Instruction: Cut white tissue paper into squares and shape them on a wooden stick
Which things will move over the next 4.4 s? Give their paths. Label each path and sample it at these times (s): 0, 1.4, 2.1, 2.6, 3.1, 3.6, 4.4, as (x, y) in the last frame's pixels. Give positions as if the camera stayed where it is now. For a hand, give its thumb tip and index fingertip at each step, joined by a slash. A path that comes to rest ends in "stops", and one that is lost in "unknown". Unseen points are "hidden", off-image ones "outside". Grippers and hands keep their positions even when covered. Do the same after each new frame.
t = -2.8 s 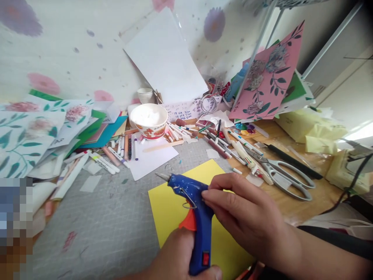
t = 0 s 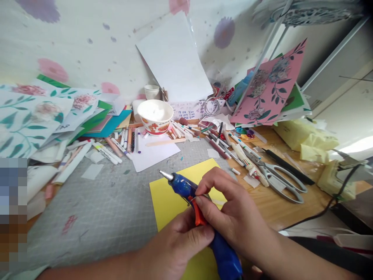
blue hot glue gun: (199, 208) (191, 205) (194, 202) stops
left hand: (220, 227)/(227, 217) (226, 234)/(237, 222) (228, 240)/(227, 230) (224, 235)/(234, 221) (219, 235)/(226, 222) (220, 238)/(221, 237) (225, 251)/(237, 243)
right hand: (205, 197)/(200, 202) (201, 202)/(199, 204) (202, 203)/(198, 206) (203, 200)/(196, 202) (207, 199)/(200, 204) (203, 200)/(195, 210) (205, 206)/(201, 220)

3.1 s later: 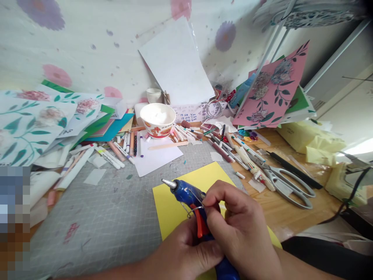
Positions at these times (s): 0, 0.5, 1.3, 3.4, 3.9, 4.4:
blue hot glue gun: (199, 207) (199, 206) (201, 208) (212, 218) stops
left hand: (229, 245)/(234, 230) (231, 250)/(229, 247) (237, 265)/(248, 254) (231, 263)/(225, 259) (234, 269)/(228, 254) (232, 265)/(222, 253)
right hand: (214, 206)/(207, 212) (209, 207)/(203, 219) (212, 214)/(210, 230) (208, 200)/(211, 207) (211, 201)/(210, 202) (209, 201)/(206, 201)

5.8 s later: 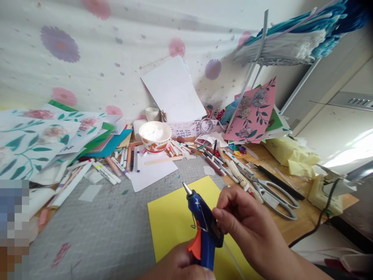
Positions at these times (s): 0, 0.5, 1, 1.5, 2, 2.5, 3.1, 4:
blue hot glue gun: (206, 227) (202, 227) (210, 235) (205, 232) (206, 235) (208, 237) (201, 228) (196, 226)
left hand: (220, 276)/(205, 273) (210, 263)/outside outside outside outside outside outside outside
right hand: (214, 206)/(220, 215) (243, 230)/(252, 244) (232, 240)/(219, 226) (225, 244)/(212, 236) (226, 245)/(212, 241) (226, 240)/(217, 247) (222, 242)/(211, 230) (210, 240)/(198, 229)

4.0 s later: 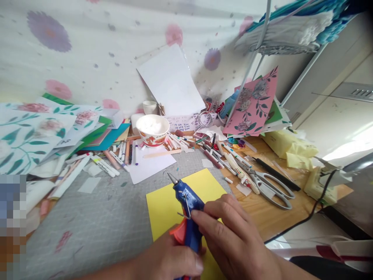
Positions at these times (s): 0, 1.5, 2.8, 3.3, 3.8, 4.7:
left hand: (205, 269)/(195, 269) (203, 264)/(195, 257) (204, 270)/(198, 270) (204, 270)/(203, 261) (214, 262)/(210, 268) (216, 254)/(216, 262)
right hand: (204, 226)/(193, 216) (199, 229)/(192, 229) (198, 231)/(188, 222) (200, 238)/(190, 222) (199, 238)/(196, 243) (202, 235)/(194, 225)

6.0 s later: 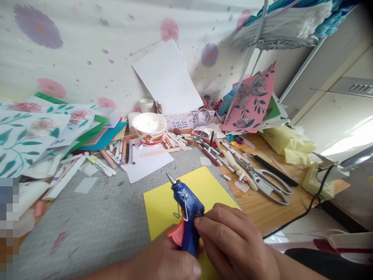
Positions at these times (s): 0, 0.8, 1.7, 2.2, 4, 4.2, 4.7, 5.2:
left hand: (203, 269)/(197, 262) (202, 267)/(196, 264) (200, 272)/(196, 270) (201, 275)/outside outside/(188, 272) (205, 276)/(191, 267) outside outside
right hand: (203, 231)/(193, 226) (205, 231)/(193, 228) (204, 219)/(195, 219) (202, 233)/(199, 249) (201, 212)/(202, 216) (200, 214)/(202, 218) (202, 213)/(202, 220) (204, 239)/(191, 236)

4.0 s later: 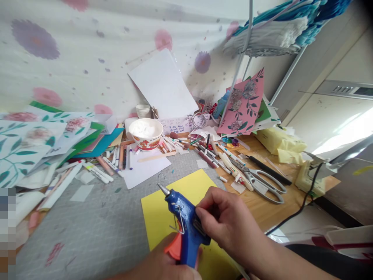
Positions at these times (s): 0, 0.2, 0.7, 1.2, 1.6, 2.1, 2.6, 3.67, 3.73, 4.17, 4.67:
blue hot glue gun: (188, 223) (188, 221) (189, 224) (190, 223) (192, 222) (190, 221) (189, 223) (189, 228) (188, 227) (187, 223) (197, 247)
left hand: outside/(186, 275) (202, 278)/(188, 270) outside outside outside (197, 279)/outside (204, 267)/outside (203, 258)/(202, 274) (203, 257)/(201, 273) (203, 255)/(202, 278) unknown
right hand: (197, 214)/(199, 219) (197, 217)/(198, 220) (199, 216)/(199, 222) (200, 240)/(188, 238) (200, 246)/(190, 243) (198, 244)/(189, 240) outside outside outside outside outside/(205, 233)

